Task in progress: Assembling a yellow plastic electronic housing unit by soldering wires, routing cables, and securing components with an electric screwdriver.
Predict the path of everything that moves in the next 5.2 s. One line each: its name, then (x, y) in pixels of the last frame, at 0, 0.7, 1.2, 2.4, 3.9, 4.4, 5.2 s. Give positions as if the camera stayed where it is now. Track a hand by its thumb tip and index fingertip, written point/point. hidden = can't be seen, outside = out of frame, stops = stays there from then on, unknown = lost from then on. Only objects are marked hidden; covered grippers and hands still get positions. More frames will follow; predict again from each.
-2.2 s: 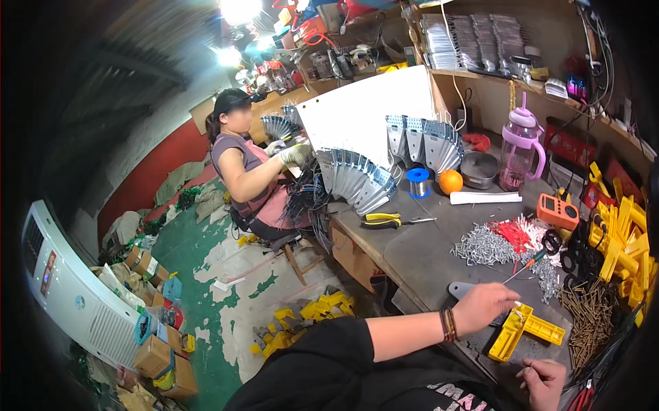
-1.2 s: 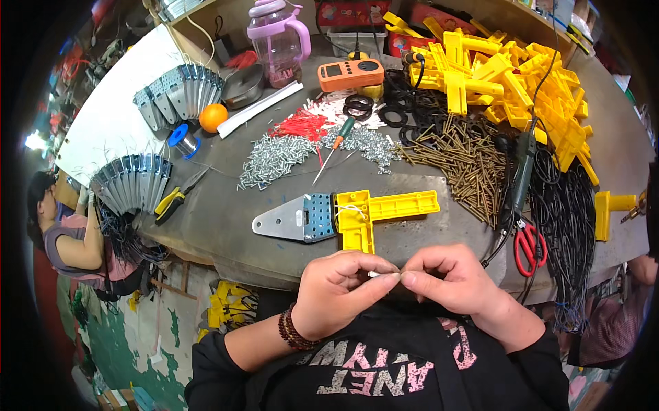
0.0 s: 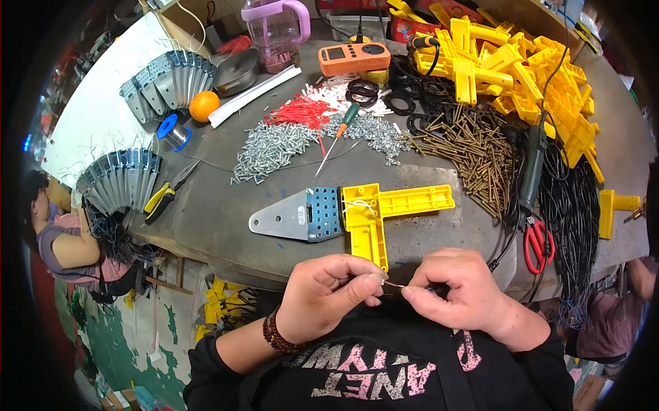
black power cord: (399, 287) (404, 298) (405, 298) (426, 291) (391, 288) (399, 271) (450, 235)
small white sleeve: (382, 282) (394, 295) (400, 296) (424, 270) hidden hidden hidden
small white sleeve: hidden hidden hidden (412, 290) (384, 285) hidden hidden
left hand: (371, 282)/(378, 277) (381, 295)/(392, 284) (390, 301)/(399, 286) (410, 305)/(411, 280) (377, 290)/(367, 279) (276, 203)/(272, 202) (392, 240)/(391, 233)
right hand: (408, 292)/(422, 291) (412, 303)/(410, 294) (413, 307)/(413, 302) (424, 301)/(434, 289) (395, 298)/(397, 289) (404, 271)/(402, 280) (425, 246)/(416, 236)

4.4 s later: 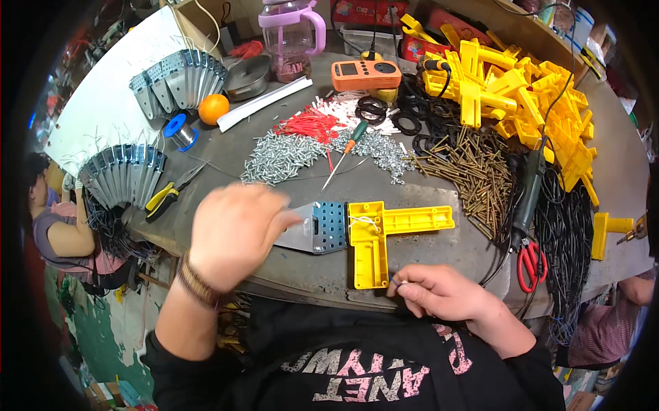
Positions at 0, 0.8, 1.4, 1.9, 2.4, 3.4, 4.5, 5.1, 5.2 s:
yellow housing half with metal plate: (359, 224) (359, 224) (366, 225) (367, 253) stops
black power cord: (397, 286) (449, 255) (456, 242) (461, 245) (422, 284) (415, 277) (420, 267) (435, 286) (419, 297)
thin red lead: hidden (419, 258) (404, 243) (417, 227) hidden hidden hidden hidden hidden
left hand: (282, 215)/(278, 213) (395, 257)/(394, 250) (362, 238)/(358, 215) (357, 260)/(364, 245) (365, 276)/(354, 279) (364, 262)/(363, 259) (366, 271)/(364, 267) (371, 281)/(371, 280) (371, 284)/(372, 282)
right hand: (402, 286)/(399, 295) (425, 264)/(417, 254) (430, 251)/(429, 252) (445, 247)/(437, 250) (396, 285)/(392, 280) (400, 288)/(406, 272) (388, 270)/(387, 265) (396, 291)/(396, 285) (399, 288)/(399, 282)

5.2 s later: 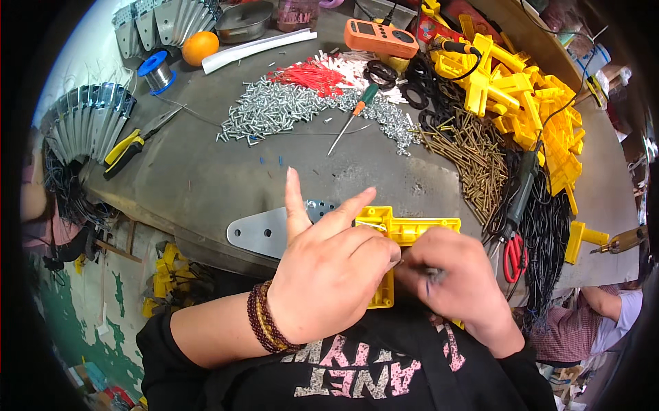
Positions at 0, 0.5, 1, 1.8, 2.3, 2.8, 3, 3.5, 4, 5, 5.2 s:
yellow housing half with metal plate: (374, 225) (374, 222) (375, 225) (383, 238) (385, 239) (382, 254) (382, 258) (386, 256) (375, 259) (334, 220) (334, 220)
black power cord: (432, 279) (423, 270) (436, 300) (453, 232) (420, 259) (424, 280) (424, 281) (422, 262) (408, 281) (446, 246) (446, 246)
soldering iron: (453, 46) (453, 46) (453, 46) (453, 46) (453, 46) (453, 46) (453, 46) (453, 46) (453, 46) (451, 46) (469, 42)
left hand: (379, 262)/(383, 261) (371, 265)/(383, 262) (370, 263)/(385, 259) (374, 229)/(379, 221) (366, 232)/(383, 213) (372, 241)/(389, 210) (380, 239)/(397, 208) (380, 241)/(388, 234) (373, 244)/(377, 236) (339, 148)/(316, 141) (324, 122)/(315, 114)
right hand: (409, 268)/(412, 262) (403, 279)/(400, 267) (410, 262)/(412, 263) (428, 253)/(432, 236) (407, 226)/(401, 217) (408, 228)/(406, 229) (408, 230)/(410, 232) (420, 229)/(421, 225) (405, 241)/(404, 231) (463, 67)/(464, 39) (470, 40)/(469, 31)

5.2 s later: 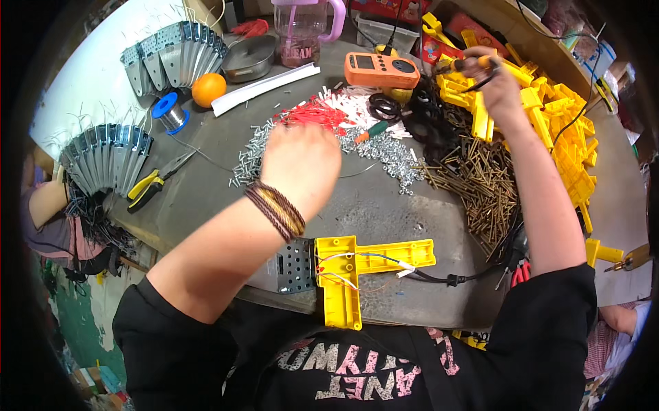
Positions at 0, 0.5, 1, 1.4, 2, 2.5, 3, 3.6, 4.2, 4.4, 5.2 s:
yellow housing half with metal plate: (336, 262) (336, 262) (336, 262) (336, 262) (336, 262) (336, 262) (336, 262) (336, 262) (331, 265) (311, 273) (330, 279)
black power cord: (452, 279) (452, 279) (452, 279) (452, 279) (452, 279) (452, 279) (452, 279) (452, 279) (452, 279) (452, 279) (405, 300)
soldering iron: (468, 64) (481, 186) (442, 190) (442, 190) (451, 193) (458, 196) (441, 215) (435, 217) (506, 172) (496, 81) (451, 71)
solder wire on blue spool: (171, 113) (173, 117) (160, 125) (165, 124) (167, 123) (163, 124) (165, 128) (164, 129) (162, 122) stops
green and orange screwdriver: (364, 137) (349, 126) stops
small white sleeve: (404, 273) (404, 273) (404, 273) (404, 273) (404, 273) (404, 273) (404, 273) (404, 273) (404, 273) (404, 273) (382, 305)
left hand: (326, 164)/(317, 157) (329, 203)/(330, 196) (297, 257)/(301, 249) (308, 258)/(313, 250) (316, 259)/(320, 253) (306, 287)/(315, 277) (325, 290)/(323, 288) (319, 285)/(324, 283) (324, 308)/(307, 232) (309, 312)/(296, 259) (329, 310)/(315, 301)
right hand: (470, 61)/(468, 51) (532, 147)/(510, 142) (490, 146)/(470, 148) (490, 145)/(470, 148) unknown

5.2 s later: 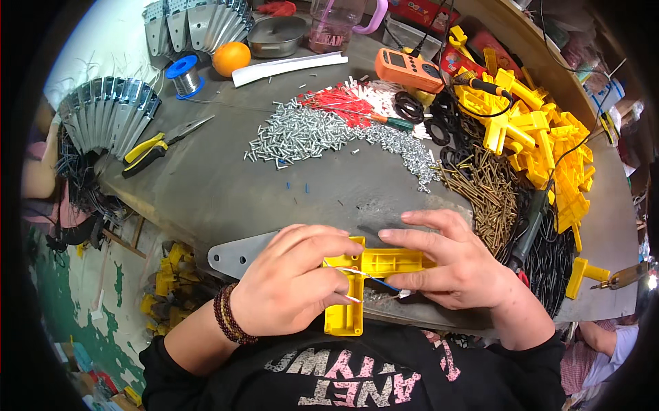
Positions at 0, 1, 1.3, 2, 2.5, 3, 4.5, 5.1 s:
yellow housing half with metal plate: (348, 265) (361, 249) (361, 255) (363, 252) (368, 270) (360, 262) (383, 265) (380, 270)
black power cord: (414, 295) (448, 258) (455, 254) (439, 262) (425, 264) (458, 273) stops
green and orange screwdriver: (379, 118) (379, 118) (379, 118) (379, 118) (379, 118) (379, 118) (448, 111) (470, 238)
small white sleeve: (404, 294) hidden hidden (381, 267) (399, 293) stops
small white sleeve: hidden (436, 258) (445, 254) (418, 256) (398, 257) (405, 280) stops
left hand: (347, 297)/(336, 285) (352, 276)/(348, 266) (351, 281)/(347, 272) (360, 275)/(352, 261) (348, 268)/(359, 256) (337, 269)/(345, 266) (371, 251)/(389, 233) (376, 251)/(378, 244)
right hand: (416, 286)/(401, 281) (435, 267)/(433, 256) (416, 271)/(422, 255) (424, 266)/(433, 258) (400, 264)/(405, 251) (436, 222)/(426, 217) (499, 95)/(486, 76) (516, 213)/(453, 266)

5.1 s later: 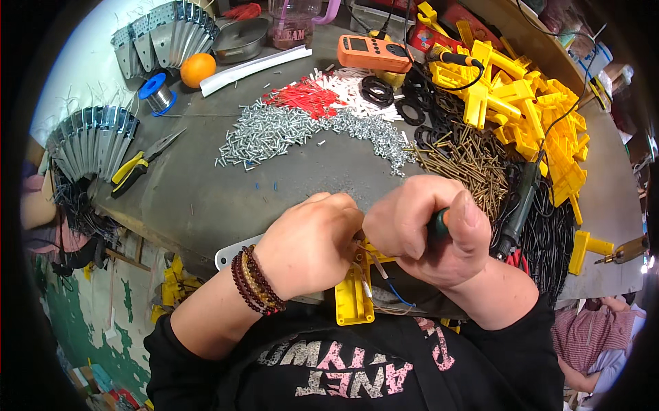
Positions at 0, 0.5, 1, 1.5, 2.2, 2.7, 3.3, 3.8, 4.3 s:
yellow housing half with metal plate: (355, 262) (345, 252) (345, 252) (345, 252) (352, 246) (347, 247) (354, 250) (359, 247) (340, 252)
black power cord: (414, 306) (414, 306) (414, 306) (414, 306) (446, 244) (444, 249) (444, 250) (439, 254) hidden
green and orange screwdriver: (435, 224) (416, 241) (419, 233) (420, 133) (357, 107) stops
yellow housing cover: (478, 101) (478, 101) (478, 101) (478, 101) (478, 101) (478, 101) (551, 146) (500, 274) (369, 269)
left hand: (348, 243)/(349, 235) (355, 253)/(396, 165) (374, 294)/(419, 161) (405, 153)/(381, 99) (370, 295)/(369, 284) (350, 286)/(368, 275) (355, 272)/(357, 254) (358, 263)/(357, 255) (362, 249)/(353, 221)
right hand: (473, 194)/(414, 257) (422, 202)/(398, 261) (426, 200)/(395, 259) (479, 98)/(415, 126) (460, 250)/(456, 239) (498, 153)/(496, 140) (523, 159)/(528, 138) (458, 278)/(464, 226) (399, 267)/(399, 231)

